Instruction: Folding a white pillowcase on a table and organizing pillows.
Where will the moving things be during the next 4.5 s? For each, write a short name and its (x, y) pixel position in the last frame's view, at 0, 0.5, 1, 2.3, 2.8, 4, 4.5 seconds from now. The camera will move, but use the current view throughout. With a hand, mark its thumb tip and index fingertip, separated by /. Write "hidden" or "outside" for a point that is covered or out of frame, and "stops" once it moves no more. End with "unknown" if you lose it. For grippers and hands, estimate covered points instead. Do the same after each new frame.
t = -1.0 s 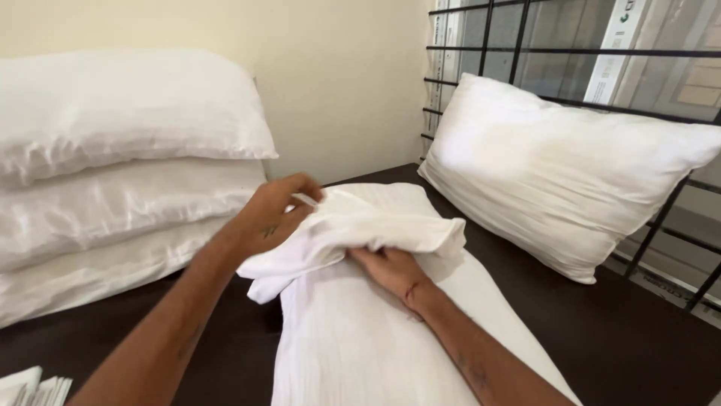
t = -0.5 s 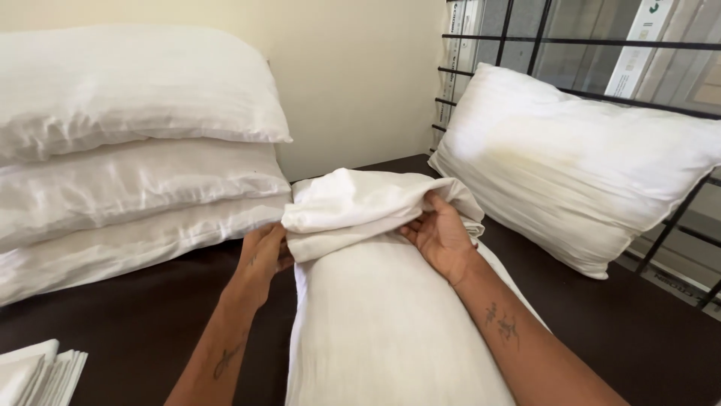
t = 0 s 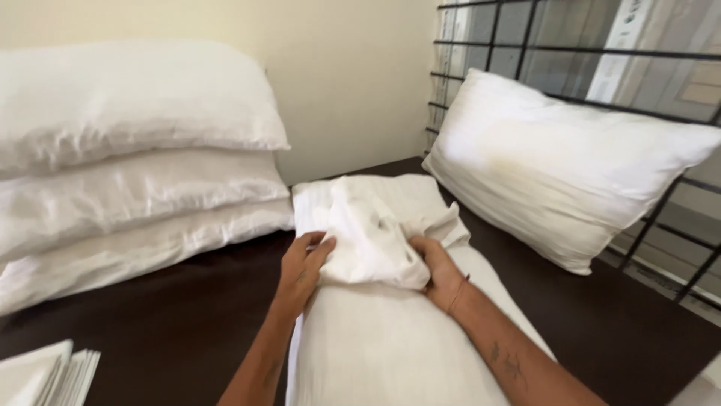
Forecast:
white pillowcase: (375, 237) (377, 246) (366, 178) (346, 177) (396, 161) (381, 162) (380, 210)
left hand: (330, 239)/(322, 234) (323, 234)/(320, 237) (296, 204)/(305, 212) (304, 166)/(312, 168) (303, 130)/(307, 117) (251, 167)/(256, 129) (246, 221)/(278, 213)
right hand: (408, 238)/(390, 245) (428, 255)/(413, 248) (439, 134)/(419, 151) (384, 147)/(368, 146) (413, 104)/(394, 130) (520, 113)/(520, 109) (483, 192)/(495, 207)

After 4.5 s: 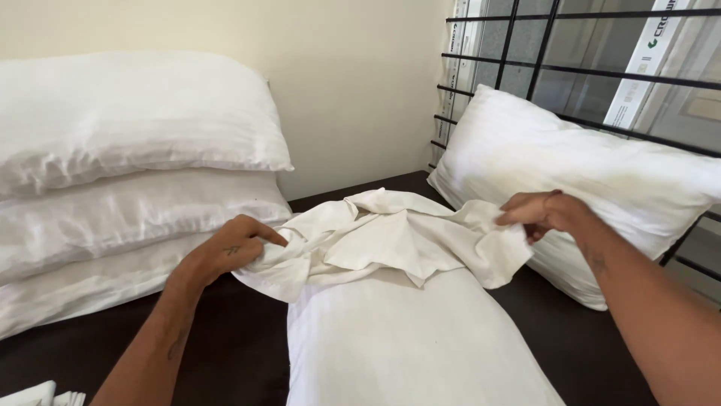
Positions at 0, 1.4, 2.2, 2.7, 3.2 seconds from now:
white pillowcase: (385, 238) (363, 231) (346, 266) (336, 286) (370, 238)
left hand: (250, 253)/(283, 243) (352, 278)/(329, 230) (326, 268)/(303, 282) (318, 267)/(298, 243) (313, 215)/(299, 221)
right hand: (489, 218)/(501, 233) (405, 210)/(412, 216) (398, 220)/(403, 222) (345, 231)/(383, 241) (395, 176)/(406, 161)

